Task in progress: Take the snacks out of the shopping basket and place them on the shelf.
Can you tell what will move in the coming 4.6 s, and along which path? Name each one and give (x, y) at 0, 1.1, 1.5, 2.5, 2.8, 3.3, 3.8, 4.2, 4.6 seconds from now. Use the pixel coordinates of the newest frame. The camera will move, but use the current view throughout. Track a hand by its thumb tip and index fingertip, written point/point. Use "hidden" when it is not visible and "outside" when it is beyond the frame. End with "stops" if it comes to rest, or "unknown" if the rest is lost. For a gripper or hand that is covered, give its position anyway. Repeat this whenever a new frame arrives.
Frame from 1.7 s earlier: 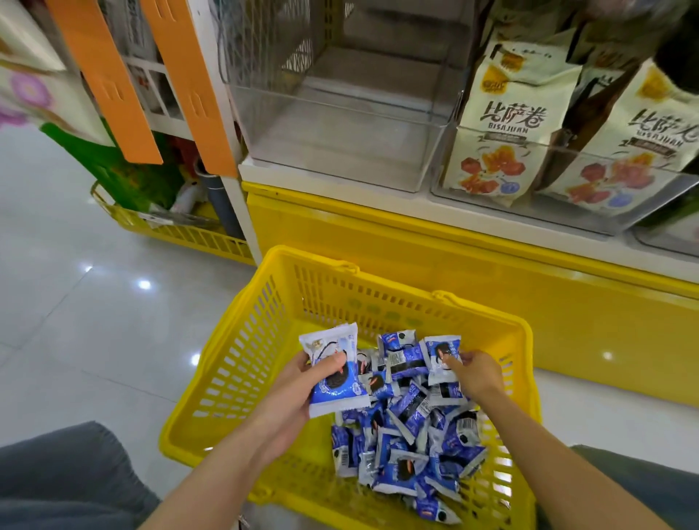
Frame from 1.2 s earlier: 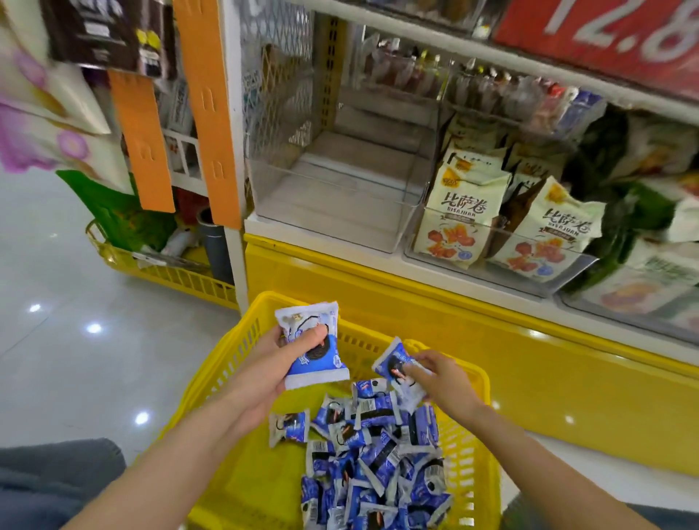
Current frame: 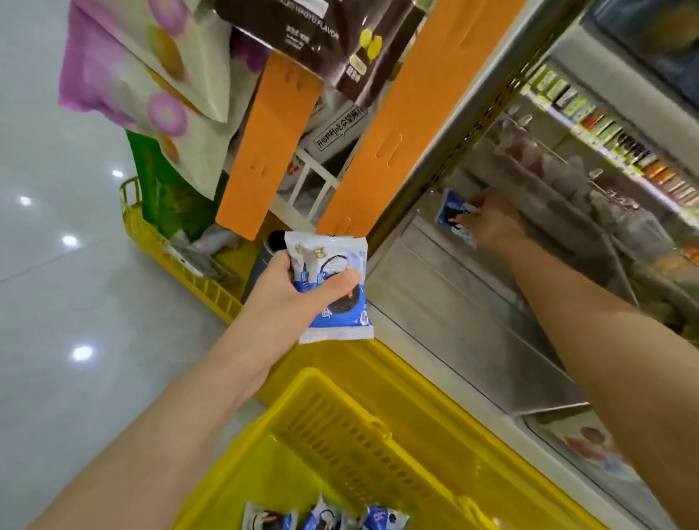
blue and white cookie packet: (459, 215) (474, 223) (474, 223) (474, 223) (474, 223) (474, 223) (474, 223) (474, 223) (435, 231)
blue and white cookie packet: (332, 287) (381, 280) (452, 298) (510, 241) (483, 242) (477, 246) (473, 254) (470, 262) (470, 262)
blue and white cookie packet: hidden hidden (412, 306) (395, 258) (392, 256) (411, 259) (472, 320) (453, 305) (413, 245)
left hand: (353, 275)/(335, 252) (413, 254)/(384, 242) (510, 333)/(443, 267) (415, 250)/(399, 217) (409, 246)/(402, 227) (426, 253)/(415, 231) (483, 344)/(456, 289) (447, 288)/(428, 264) (405, 219)/(393, 204)
right hand: (455, 215)/(464, 212) (406, 255)/(401, 233) (482, 306)/(462, 312) (511, 243)/(519, 235) (486, 243)/(497, 233) (489, 214)/(502, 211) (502, 301)/(489, 310) (544, 274)/(538, 264) (431, 245)/(440, 223)

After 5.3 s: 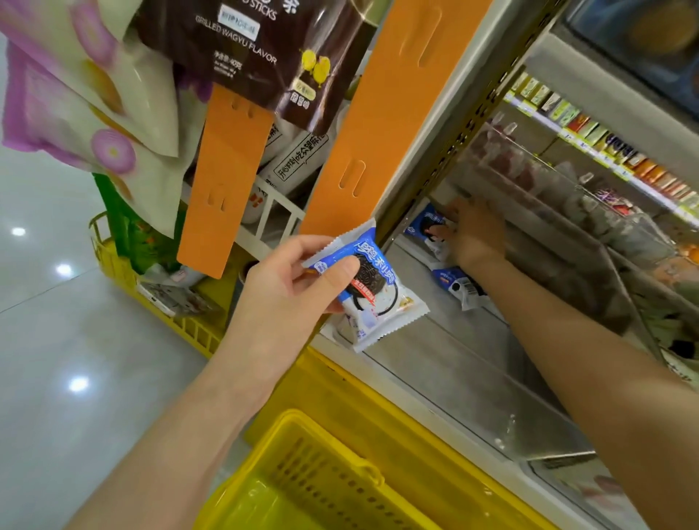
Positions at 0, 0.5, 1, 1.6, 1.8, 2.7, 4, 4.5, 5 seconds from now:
blue and white cookie packet: (459, 285) (458, 280) (474, 263) stops
blue and white cookie packet: (366, 285) (372, 287) (372, 286) (412, 301) (452, 323) (523, 280) (514, 288) stops
left hand: (356, 264)/(354, 241) (366, 267)/(359, 243) (362, 264)/(357, 240) (401, 270)/(392, 249) (445, 292)/(432, 265) (465, 333)/(438, 330) (413, 435)/(413, 413) (214, 524)/(201, 525) outside/(211, 506)
right hand: (432, 225)/(450, 210) (445, 289)/(451, 270) (479, 262)/(480, 244) (464, 232)/(438, 243) (453, 317)/(442, 299) (520, 274)/(528, 263) (505, 506)/(498, 441) outside outside

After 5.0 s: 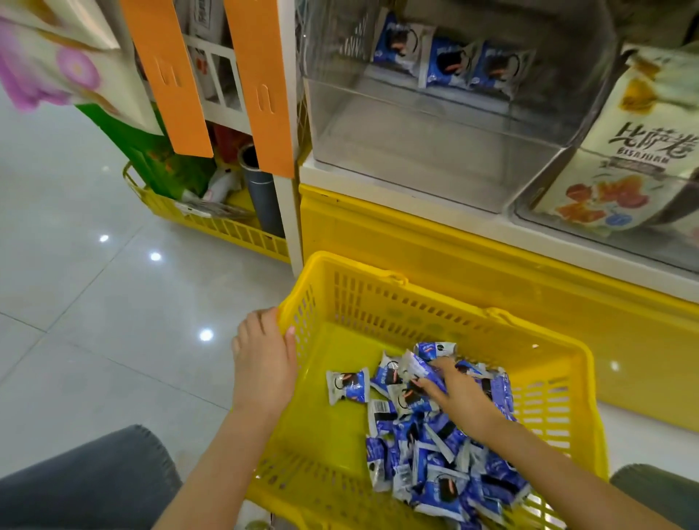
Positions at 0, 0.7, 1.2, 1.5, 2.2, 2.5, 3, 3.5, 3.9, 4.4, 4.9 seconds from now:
blue and white cookie packet: (422, 374) (420, 403) (411, 405) (405, 415) (422, 376) (409, 294) (314, 121) (276, 106) (280, 97) (345, 122) (426, 97)
blue and white cookie packet: hidden (499, 402) (484, 396) (476, 386) (444, 380) (481, 289) (436, 35) (402, 50) (392, 50) (398, 49) (398, 49)
left hand: (290, 328)/(278, 317) (413, 388)/(408, 393) (404, 384)/(392, 385) (400, 388)/(377, 380) (453, 368)/(429, 327) (415, 270)/(403, 257) (337, 111)/(324, 93) (291, 92)/(281, 82) (301, 92)/(286, 73) (359, 116)/(338, 72) (440, 79)/(421, 18)
right hand: (418, 377)/(425, 362) (422, 404)/(403, 407) (479, 395)/(498, 389) (471, 377)/(490, 371) (436, 369)/(433, 346) (476, 284)/(481, 260) (435, 23)/(452, 14) (399, 48)/(411, 34) (381, 27)/(394, 1) (368, 98)/(364, 111) (424, 120)/(418, 89)

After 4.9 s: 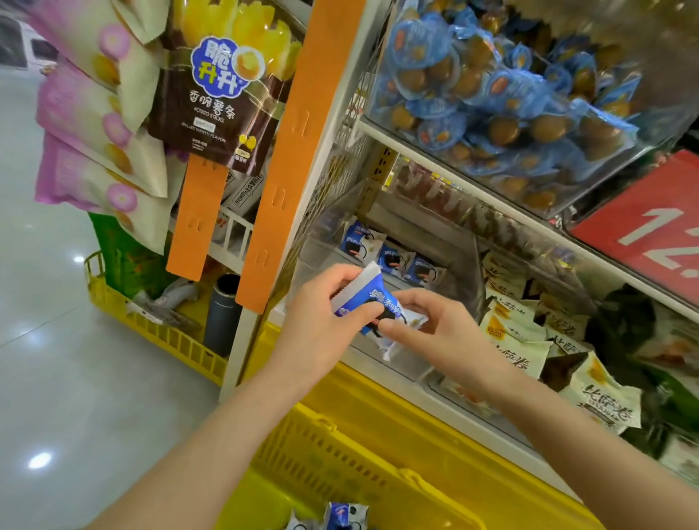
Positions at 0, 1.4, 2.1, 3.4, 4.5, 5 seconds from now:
blue and white cookie packet: (377, 309) (389, 262) stops
blue and white cookie packet: hidden hidden hidden outside outside (277, 500)
left hand: (385, 300)/(380, 271) (357, 283)/(354, 291) (277, 427)/(279, 415) outside outside (312, 505)/(315, 497)
right hand: (373, 320)/(372, 299) (391, 252)/(403, 254) (365, 512)/(363, 488) outside outside outside

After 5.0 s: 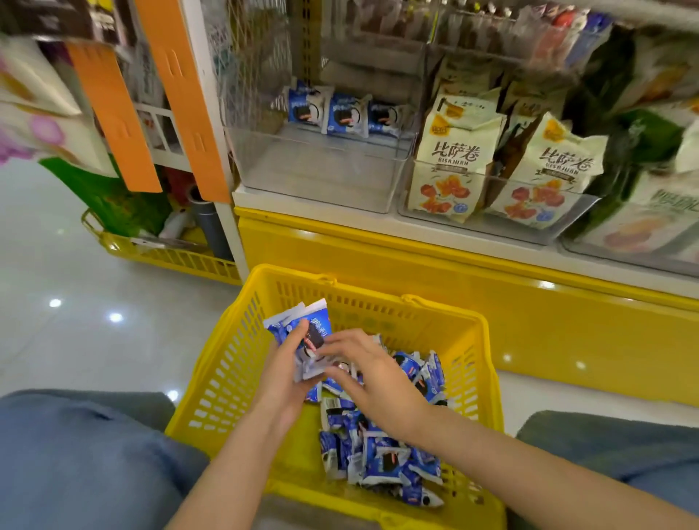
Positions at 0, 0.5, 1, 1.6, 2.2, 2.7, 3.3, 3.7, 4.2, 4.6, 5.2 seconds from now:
blue and white cookie packet: (284, 330) (289, 260) (243, 147) (235, 126) (234, 122) (265, 128) (297, 105) (313, 106) (304, 116) stops
blue and white cookie packet: (311, 339) (334, 277) (339, 105) (380, 126) stops
left hand: (309, 324)/(319, 325) (319, 265)/(308, 242) (253, 153)/(243, 134) (240, 122)/(230, 113) (238, 119)/(225, 108) (269, 129)/(260, 112) (246, 93)/(260, 99) (269, 111)/(284, 138) (271, 129)/(278, 149) (271, 126)/(285, 127) (229, 320)/(229, 309)
right hand: (324, 365)/(316, 343) (337, 286)/(336, 270) (339, 95)/(353, 92) (377, 117)/(387, 106) (365, 121)/(378, 97) (262, 116)/(255, 100) (299, 99)/(301, 92) (312, 101)/(316, 85) (305, 111)/(304, 92) (285, 119)/(286, 110) (358, 340)/(358, 319)

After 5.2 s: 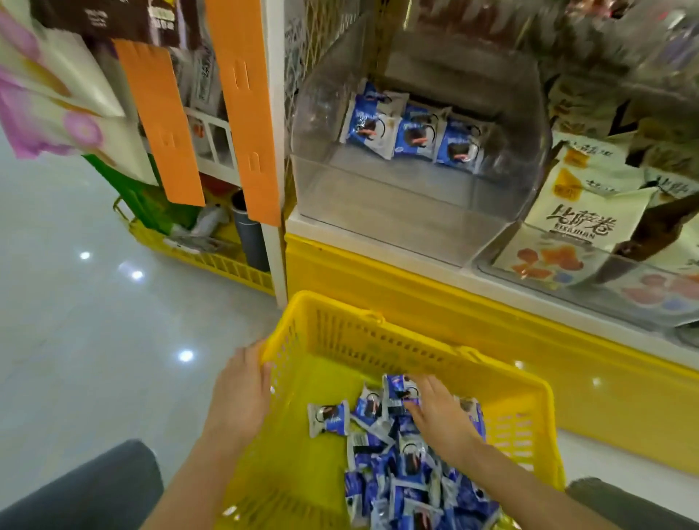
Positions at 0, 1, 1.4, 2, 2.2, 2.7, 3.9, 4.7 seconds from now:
blue and white cookie packet: (401, 392) (364, 393) (363, 420) (349, 432) (338, 437) (359, 387) (299, 177) (342, 177)
blue and white cookie packet: (421, 518) (421, 518) (421, 518) outside (401, 503) (407, 388) (416, 146) (401, 140)
left hand: (267, 360)/(267, 344) (310, 363)/(299, 336) (366, 413)/(367, 409) (355, 426)/(350, 428) (346, 432)/(335, 429) (382, 369)/(378, 353) (311, 165)/(297, 161) (354, 180)/(342, 162)
right hand: (402, 394)/(403, 366) (360, 391)/(371, 390) (398, 433)/(393, 427) outside/(409, 487) (392, 494)/(409, 456) (398, 384)/(411, 367) (419, 149)/(432, 128) (395, 97)/(389, 112)

